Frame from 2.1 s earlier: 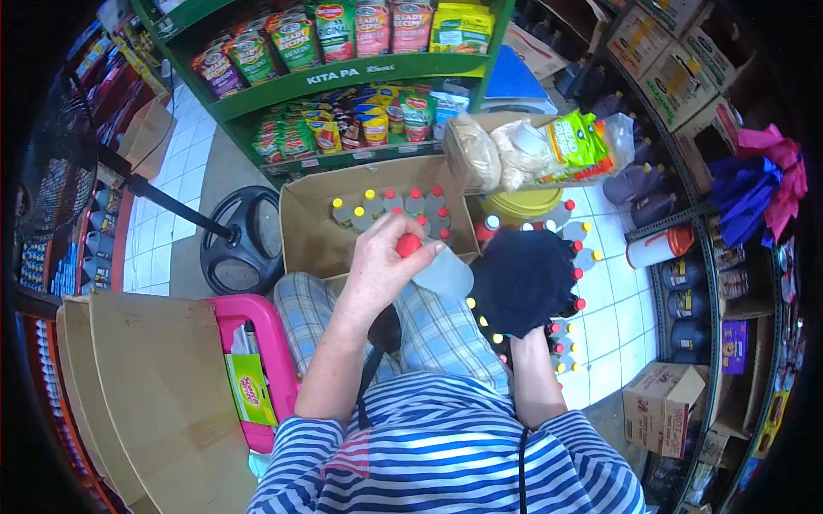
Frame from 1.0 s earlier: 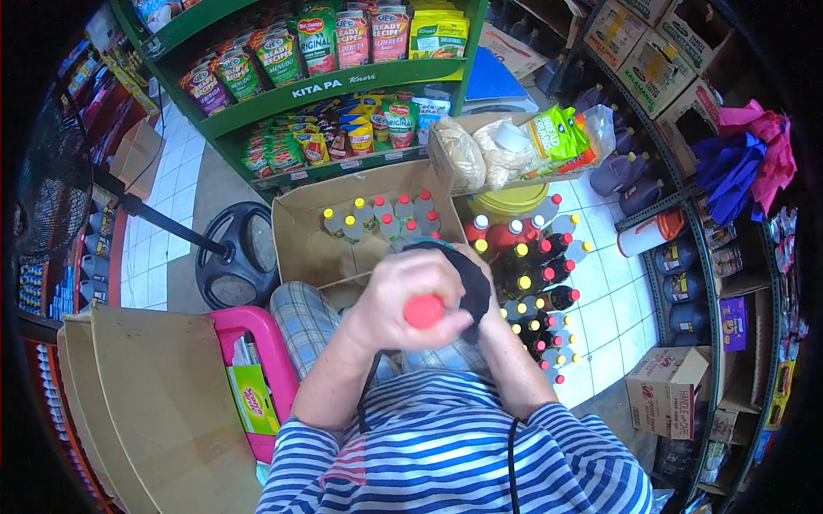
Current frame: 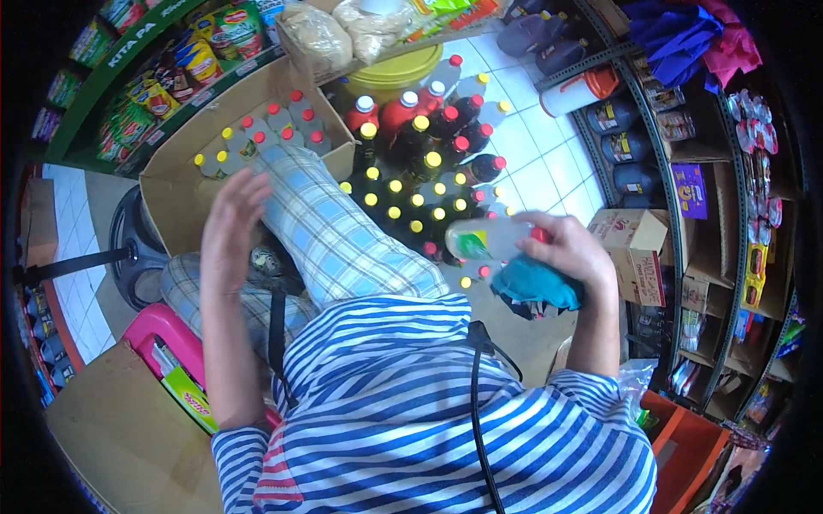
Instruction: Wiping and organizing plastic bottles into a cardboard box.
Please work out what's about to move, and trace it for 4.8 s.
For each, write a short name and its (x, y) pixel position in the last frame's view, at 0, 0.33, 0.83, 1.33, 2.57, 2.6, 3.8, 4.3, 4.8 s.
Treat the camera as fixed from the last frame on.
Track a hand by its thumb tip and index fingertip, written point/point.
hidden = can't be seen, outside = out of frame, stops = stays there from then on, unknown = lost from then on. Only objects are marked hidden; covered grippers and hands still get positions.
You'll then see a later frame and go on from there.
dark navy and teal cloth: (535, 285) (502, 324) (482, 313) (508, 144) (279, 98) (278, 102) (286, 116) (283, 116) (300, 104)
clear bottle with red cap: (489, 239) (491, 292) (485, 284) stops
clear bottle with yellow cap: (229, 163) (229, 163) (229, 163) (229, 163) (175, 149) (160, 150) (197, 187) (202, 181) (295, 227)
left hand: (227, 202)/(248, 170) (187, 225)/(201, 207) (217, 205)/(223, 194) (188, 192)/(195, 185) (193, 151)/(185, 142) (182, 149)/(174, 138) (162, 191)/(168, 183) (231, 162)/(218, 156) (331, 218)/(306, 208)
right hand: (524, 246)/(520, 221) (498, 303)/(499, 289) (481, 294)/(488, 283) (474, 139)/(482, 121) (242, 110)/(242, 91) (246, 109)/(244, 90) (232, 126)/(234, 115) (235, 125)/(237, 117) (261, 93)/(250, 86)

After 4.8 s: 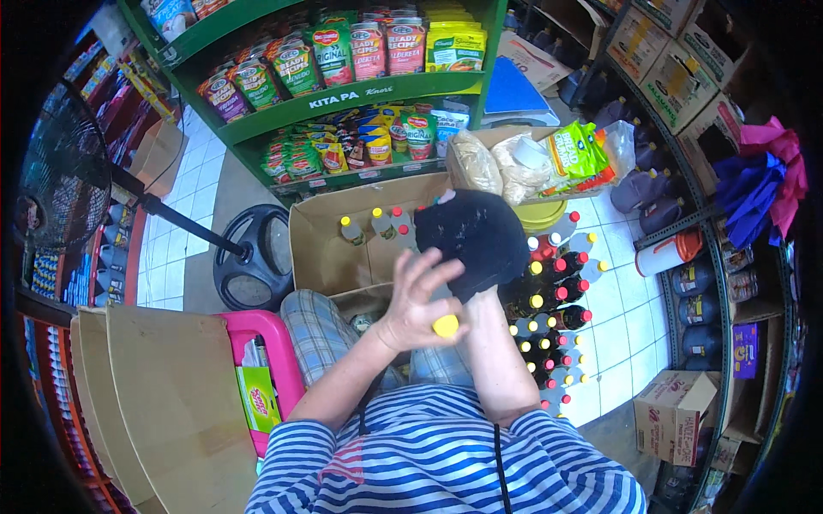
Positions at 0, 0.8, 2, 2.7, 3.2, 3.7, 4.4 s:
dark navy and teal cloth: (472, 240) (490, 246) (564, 283) (562, 399) (526, 464) (522, 447) (612, 349)
clear bottle with yellow cap: (445, 321) (451, 299) (330, 231) (562, 363) (515, 438) (504, 427) hidden
left hand: (463, 323)/(451, 311) (450, 325)/(450, 295) (265, 240)/(286, 205) (585, 382)/(591, 350) (431, 283)/(430, 256) (379, 285)/(372, 265) (337, 259)/(335, 248)
right hand: (448, 220)/(441, 211) (458, 217)/(468, 198) (561, 281)/(544, 254) (557, 371)/(573, 336) (516, 449)/(520, 424) (508, 435)/(508, 414) (583, 346)/(585, 325)

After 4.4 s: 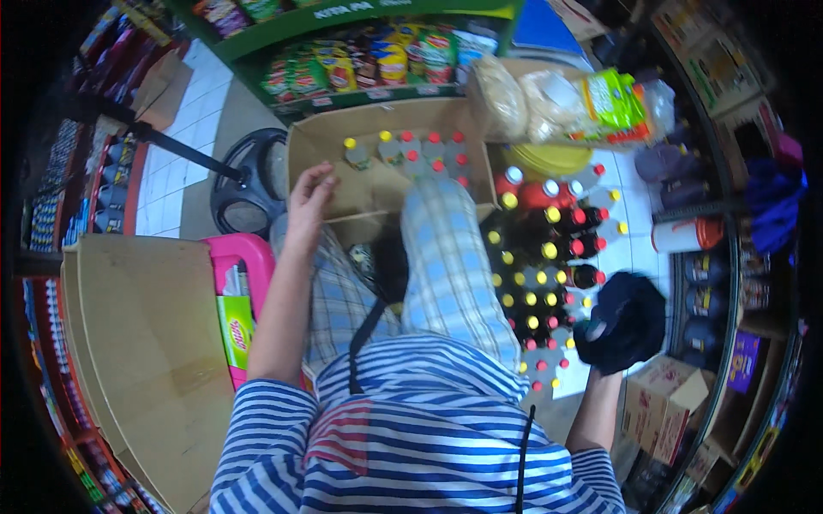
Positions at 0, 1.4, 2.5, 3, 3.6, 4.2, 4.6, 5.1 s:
dark navy and teal cloth: (622, 321) (438, 154) (445, 147) (473, 149) (500, 159) (507, 159) (482, 150) (487, 174)
clear bottle with yellow cap: (356, 154) (356, 157) (402, 140) (408, 162) (441, 174) (436, 198) (428, 190) (412, 187)
left hand: (331, 178)/(331, 167) (359, 157)/(347, 150) (415, 129)/(409, 109) (391, 142)/(406, 133) (465, 187)/(449, 109) (465, 228)/(426, 127) (458, 219)/(409, 121) (419, 176)/(400, 155)
right hand: (593, 311)/(597, 288) (411, 165)/(417, 141) (404, 138)/(410, 126) (444, 133)/(443, 130) (513, 139)/(481, 121) (523, 104)/(497, 89) (437, 134)/(442, 110) (441, 152)/(444, 130)

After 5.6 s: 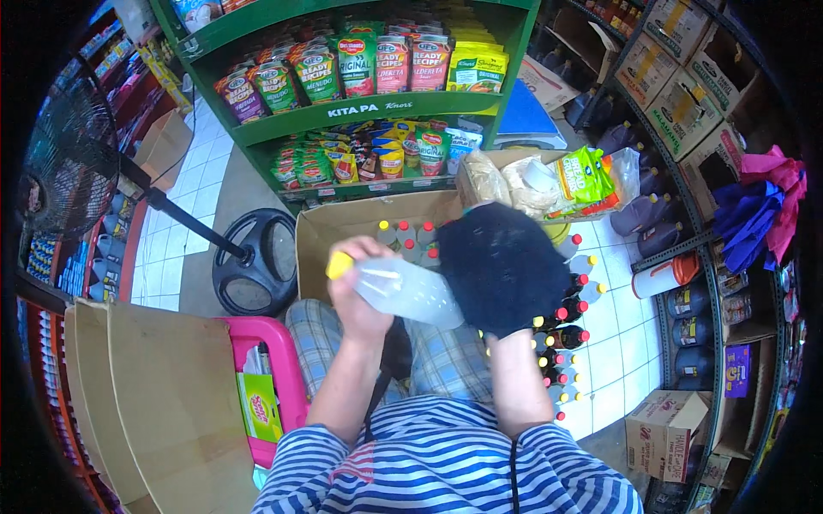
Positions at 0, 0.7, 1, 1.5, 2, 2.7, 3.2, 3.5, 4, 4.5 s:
dark navy and teal cloth: (502, 267) (466, 296) (435, 336) (538, 370) (614, 427) (561, 436) (566, 436) (586, 409) (479, 298) (455, 299)
clear bottle with yellow cap: (401, 289) (345, 234) (364, 257) (537, 305) (606, 384) (568, 416) (578, 405) hidden hidden hidden
left hand: (353, 271)/(364, 257) (270, 196)/(294, 193) (282, 219)/(312, 211) (548, 330)/(549, 213) (451, 277)/(458, 237) (322, 310)/(319, 290) (329, 314)/(326, 296) (343, 304)/(336, 290) (364, 305)/(362, 288) (378, 317)/(374, 317)
right hand: (478, 248)/(494, 225) (502, 283)/(476, 236) (433, 308)/(438, 271) (528, 332)/(542, 272) (624, 390)/(631, 383) (574, 420)/(581, 416) (572, 416)/(582, 408) (593, 383)/(594, 373) (457, 274)/(456, 261) (433, 285)/(441, 281)

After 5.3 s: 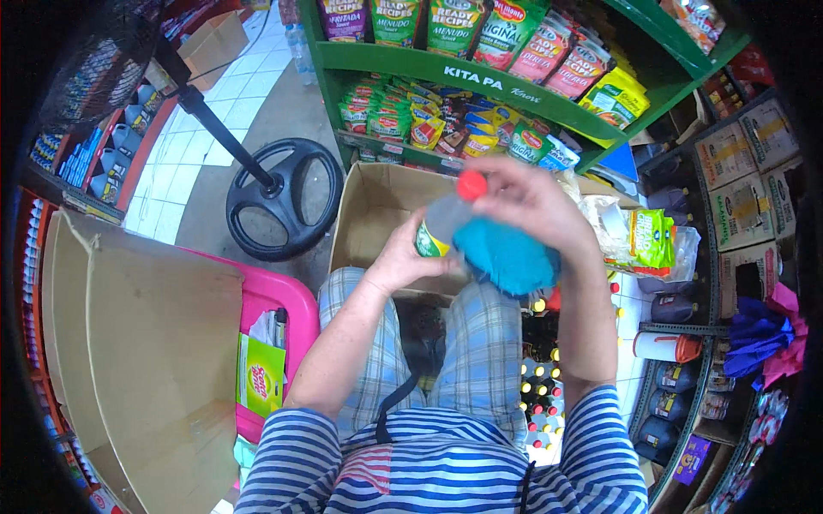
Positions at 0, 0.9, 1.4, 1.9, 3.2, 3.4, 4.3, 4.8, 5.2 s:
dark navy and teal cloth: (507, 254) (465, 295) (459, 287) (474, 309) (572, 300) (579, 305) (573, 276) (537, 247) (518, 278)
clear bottle with red cap: (447, 218) (450, 245) (446, 255) (470, 287) (370, 209) (376, 202) stops
clear bottle with red cap: (458, 239) (458, 239) (458, 239) (458, 239) (458, 239) (458, 239) (446, 223) (528, 229) (507, 215)
left hand: (456, 261)/(442, 204) (460, 262)/(436, 197) (457, 259)/(449, 225) (446, 264)/(462, 231) (380, 216)/(376, 204) (381, 210)/(374, 192) (451, 224)/(445, 208) (540, 272)/(544, 241) (517, 249)/(515, 226)
right hand: (497, 200)/(488, 168) (494, 241)/(479, 234) (473, 250)/(484, 223) (512, 259)/(464, 249) (626, 267)/(602, 257) (617, 271)/(608, 265) (608, 253)/(586, 240) (563, 239)/(522, 236) (533, 238)/(517, 239)

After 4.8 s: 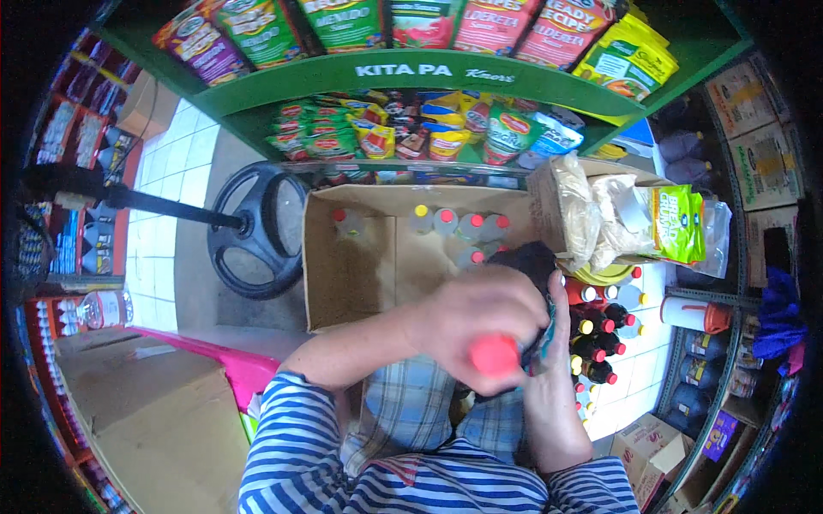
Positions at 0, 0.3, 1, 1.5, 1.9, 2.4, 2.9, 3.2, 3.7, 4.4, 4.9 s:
dark navy and teal cloth: (530, 289) (509, 331) (527, 319) (552, 321) (559, 334) (557, 302) (504, 329) (528, 320) (553, 292) (540, 293) (558, 303)
clear bottle with red cap: (495, 341) (460, 330) (357, 245) (343, 247) (343, 247) (343, 247) (343, 247) (343, 247) (343, 247) (343, 247) hidden
clear bottle with red cap: (472, 227) (472, 227) (472, 227) (472, 227) (465, 227) (450, 230) (494, 281) (516, 314) (487, 295) (458, 290) (354, 273)
left hand: (517, 379)/(525, 339) (487, 347)/(480, 320) (364, 248)/(358, 240) (390, 229)/(393, 220) (466, 239)/(472, 231) (465, 233)/(455, 212) (487, 209)/(479, 202) (483, 247)/(480, 232) (503, 239)/(491, 240) (435, 232)/(445, 221) (371, 255)/(373, 245)
right hand: (564, 276)/(510, 275) (523, 280)/(505, 275) (567, 273)/(528, 267) (609, 278)/(569, 260) (619, 277)/(580, 268) (623, 266)/(589, 242) (569, 266)/(530, 248) (587, 267)/(560, 257) (599, 261)/(574, 249) (600, 248)/(573, 233) (616, 255)/(590, 241)

